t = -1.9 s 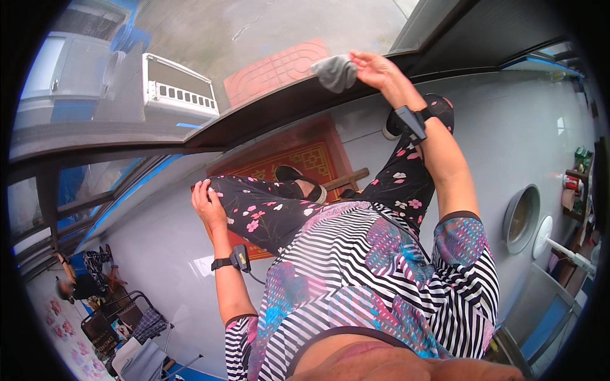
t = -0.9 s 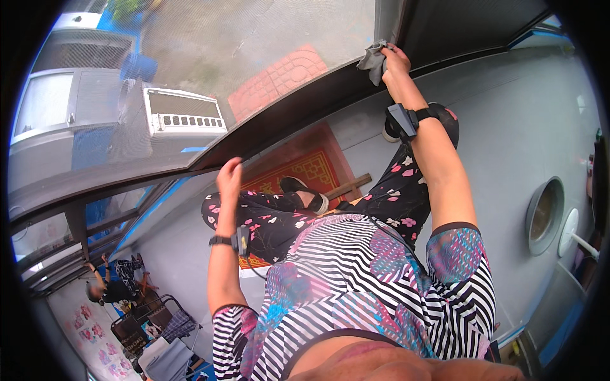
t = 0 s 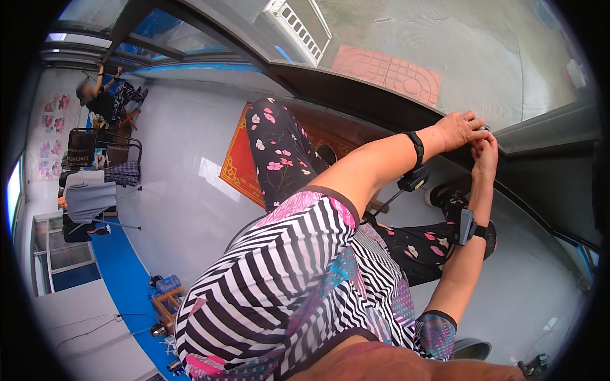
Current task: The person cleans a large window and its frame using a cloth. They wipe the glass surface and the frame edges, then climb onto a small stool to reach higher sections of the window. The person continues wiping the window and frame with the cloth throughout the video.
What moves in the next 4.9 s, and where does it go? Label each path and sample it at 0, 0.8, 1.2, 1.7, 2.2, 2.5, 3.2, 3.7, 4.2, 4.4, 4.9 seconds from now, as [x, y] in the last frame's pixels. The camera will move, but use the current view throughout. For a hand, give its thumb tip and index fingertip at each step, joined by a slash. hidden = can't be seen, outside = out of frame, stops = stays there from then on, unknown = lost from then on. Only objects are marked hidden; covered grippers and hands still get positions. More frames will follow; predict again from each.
gray cleaning cloth: [484, 130] [387, 92] [313, 70] [299, 64] [376, 80] [424, 101] [337, 75] [275, 54] [226, 15] [205, 14] outside
left hand: [473, 137]/[491, 138] [373, 82]/[384, 78] [299, 64]/[305, 60] [298, 67]/[288, 67] [380, 85]/[367, 84] [425, 106]/[417, 102] [330, 71]/[329, 73] [272, 53]/[269, 55] [222, 16]/[207, 21] [190, 5]/[178, 8] unknown
right hand: [482, 136]/[482, 130] [484, 138]/[480, 131] [506, 216]/[509, 208] [491, 224]/[496, 221] [489, 221]/[493, 218] stops

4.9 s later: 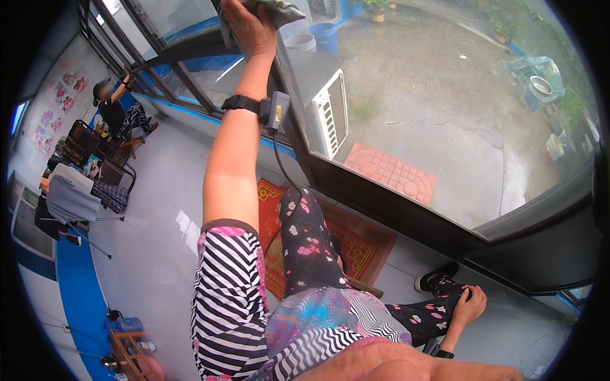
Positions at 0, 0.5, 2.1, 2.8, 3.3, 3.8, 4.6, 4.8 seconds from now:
gray cleaning cloth: [272, 11] [278, 40] [322, 156] [331, 165] [388, 193] [434, 219] [397, 202] [369, 188]
left hand: [267, 5]/outside [277, 36]/[243, 30] [296, 149]/[299, 145] [330, 160]/[335, 163] [370, 184]/[374, 187] [435, 210]/[435, 210] [393, 189]/[392, 190] [363, 174]/[363, 176]

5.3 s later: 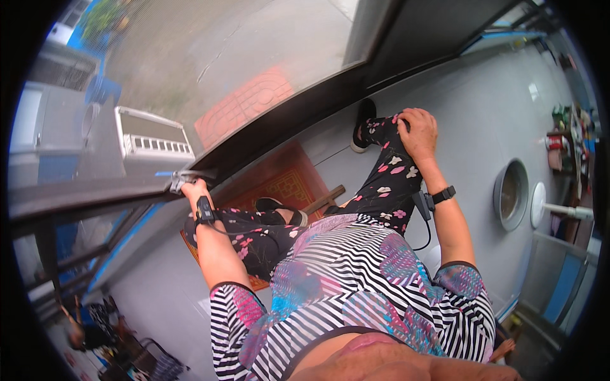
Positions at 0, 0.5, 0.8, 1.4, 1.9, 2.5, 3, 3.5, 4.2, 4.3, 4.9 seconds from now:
gray cleaning cloth: [186, 178] [238, 136] [315, 112] [393, 32] [380, 57] [346, 92] [361, 87] [318, 110] [352, 91] [337, 100] [318, 105]
left hand: [199, 177]/[191, 169] [231, 131]/[238, 126] [302, 116]/[306, 112] [185, 183]/[180, 177] [196, 212]/[189, 201] [196, 220]/[188, 210] [196, 225]/[188, 215] [196, 225]/[189, 215] [197, 224]/[189, 214] [198, 224]/[189, 213] [197, 224]/[193, 219]
right hand: [401, 120]/[402, 117] [403, 124]/[405, 119] [358, 125]/[360, 109] [408, 32]/[406, 20] [377, 55]/[391, 46] [354, 79]/[355, 75] [360, 82]/[361, 77] [324, 99]/[322, 95] [367, 78]/[357, 76] [357, 80]/[342, 79] [342, 91]/[324, 91]

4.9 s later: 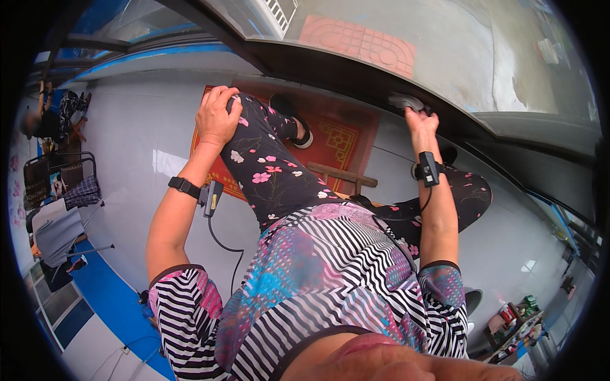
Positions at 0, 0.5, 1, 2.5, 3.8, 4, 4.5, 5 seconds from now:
gray cleaning cloth: [407, 102] [317, 66] [312, 63] [389, 100] [453, 129] [455, 130] [386, 97] [303, 58]
left hand: [237, 101]/[236, 94] [243, 102]/[242, 92] [235, 100]/[235, 90] [234, 103]/[236, 94] [231, 104]/[232, 95] [228, 104]/[230, 95] [235, 103]/[236, 93] [245, 97]/[246, 84]
right hand: [433, 113]/[421, 98] [335, 64]/[329, 60] [338, 64]/[333, 56] [393, 100]/[405, 103] [473, 131]/[469, 119] [474, 132]/[472, 120] [409, 95]/[404, 83] [310, 67]/[311, 73]

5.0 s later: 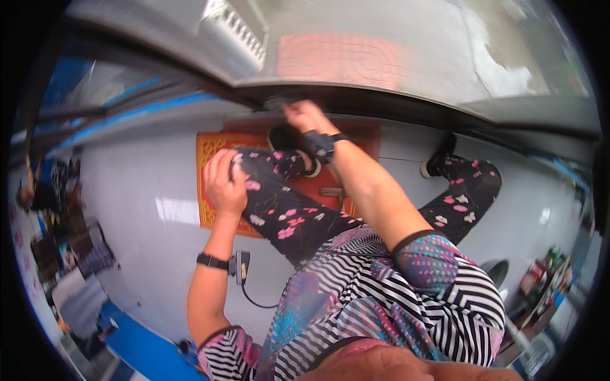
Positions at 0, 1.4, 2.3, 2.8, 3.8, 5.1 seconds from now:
gray cleaning cloth: [277, 105] [435, 128] [386, 108] [461, 123] [323, 91] [446, 115]
left hand: [236, 167]/[234, 154] [226, 163]/[225, 153] [229, 161]/[227, 151] [225, 161]/[224, 150] [232, 166]/[229, 155] [221, 161]/[220, 152]
right hand: [285, 113]/[288, 117] [449, 125]/[445, 117] [415, 109]/[402, 96] [478, 126]/[471, 119] [306, 102]/[320, 83] [457, 110]/[461, 105]

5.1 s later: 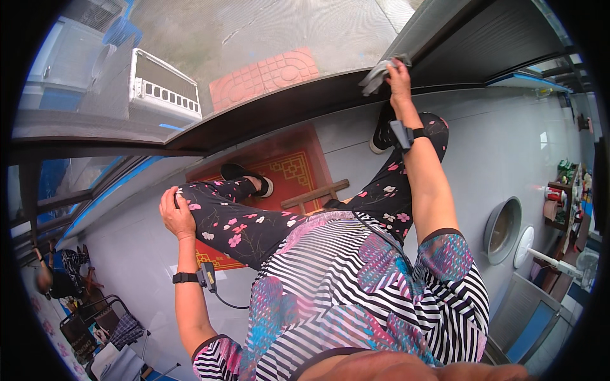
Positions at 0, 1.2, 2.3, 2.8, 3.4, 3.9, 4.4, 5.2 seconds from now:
gray cleaning cloth: [379, 75] [222, 110] [392, 75] [341, 75] [282, 136] [295, 152] [294, 145] [303, 154]
left hand: [178, 197]/[176, 189] [184, 191]/[179, 183] [179, 194]/[176, 187] [177, 191]/[173, 185] [215, 162]/[212, 157] [278, 150]/[281, 143] [263, 144]/[267, 138] [273, 145]/[278, 136]
right hand: [387, 64]/[391, 58] [217, 122]/[214, 100] [402, 65]/[402, 60] [337, 74]/[336, 67] [275, 109]/[269, 110] [291, 144]/[279, 137] [320, 131]/[314, 126] [325, 130]/[314, 112]

